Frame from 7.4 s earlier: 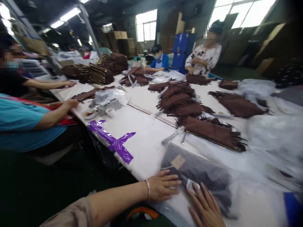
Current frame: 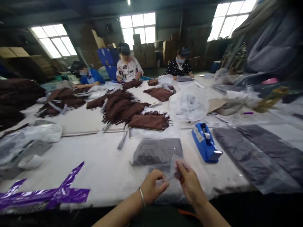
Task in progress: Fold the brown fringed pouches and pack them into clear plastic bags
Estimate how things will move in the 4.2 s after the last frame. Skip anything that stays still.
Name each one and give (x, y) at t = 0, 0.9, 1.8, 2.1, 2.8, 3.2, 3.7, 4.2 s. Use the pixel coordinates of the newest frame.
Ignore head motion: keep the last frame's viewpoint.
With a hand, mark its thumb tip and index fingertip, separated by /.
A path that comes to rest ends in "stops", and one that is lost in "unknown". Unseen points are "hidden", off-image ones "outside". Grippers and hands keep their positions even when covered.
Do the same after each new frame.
clear plastic bag with pouch inside: (159, 154) (160, 158) (161, 156) (161, 158) (162, 163) (164, 162) (162, 159) (163, 159)
left hand: (167, 184)/(164, 184) (153, 187)/(154, 177) (128, 190)/(145, 181) (122, 200)/(137, 182) (131, 162)/(130, 164) (161, 168)/(166, 164) (160, 166)/(166, 162) (160, 166)/(165, 161)
right hand: (180, 163)/(177, 161) (154, 164)/(155, 153) (183, 208)/(173, 205) (194, 186)/(182, 175) (187, 170)/(189, 176) (188, 167)/(192, 175) (223, 146)/(217, 148) (223, 146)/(220, 142)

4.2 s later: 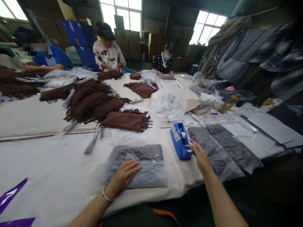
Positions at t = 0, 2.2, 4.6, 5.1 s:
clear plastic bag with pouch inside: (138, 165) (137, 171) (222, 161) (196, 133)
left hand: (134, 174)/(141, 168) (114, 169)/(115, 158) (150, 152)/(155, 152) (121, 158)/(124, 159)
right hand: (195, 147)/(192, 143) (112, 156)/(122, 153) (244, 151)/(229, 145) unknown

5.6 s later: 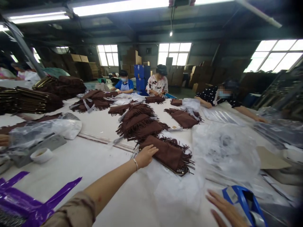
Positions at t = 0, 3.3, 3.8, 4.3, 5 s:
brown fringed pouch with tag and wrapped strap: (166, 153) (167, 216) (170, 226) outside outside
left hand: (151, 157)/(158, 150) outside (123, 221)/(130, 196) outside outside/(121, 226)
right hand: (200, 205)/(195, 192) outside/(196, 220) outside outside/(126, 219) outside

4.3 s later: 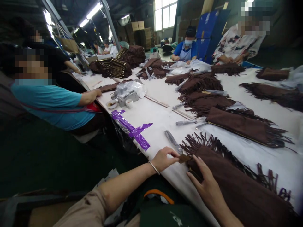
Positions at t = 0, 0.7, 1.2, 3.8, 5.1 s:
brown fringed pouch with tag and wrapped strap: (234, 186) (233, 186) (234, 186) (197, 155) (237, 189)
left hand: (179, 160)/(179, 158) (196, 166)/(185, 161) (185, 141)/(185, 140) (170, 168)/(166, 166) (192, 177)/(188, 179)
right hand: (191, 173)/(195, 158) (186, 184)/(181, 177) (207, 178)/(211, 167) unknown

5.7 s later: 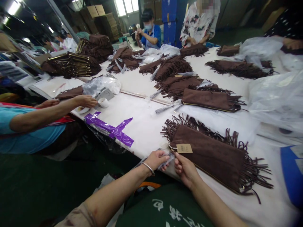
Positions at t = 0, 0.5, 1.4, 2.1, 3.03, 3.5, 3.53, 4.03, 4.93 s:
left hand: (172, 158)/(169, 159) (172, 151)/(169, 159) (169, 151)/(167, 156) (172, 149)/(171, 153) (171, 150)/(171, 152) (171, 160)/(172, 152) (171, 161)/(172, 152) (170, 154)/(172, 155) (175, 155)/(170, 160)
right hand: (175, 153)/(172, 155) (176, 151)/(175, 159) (174, 153)/(172, 155) (175, 153)/(175, 158) (172, 151)/(171, 152) (172, 151)/(171, 155) (172, 151)/(170, 155) (172, 153)/(170, 157) outside

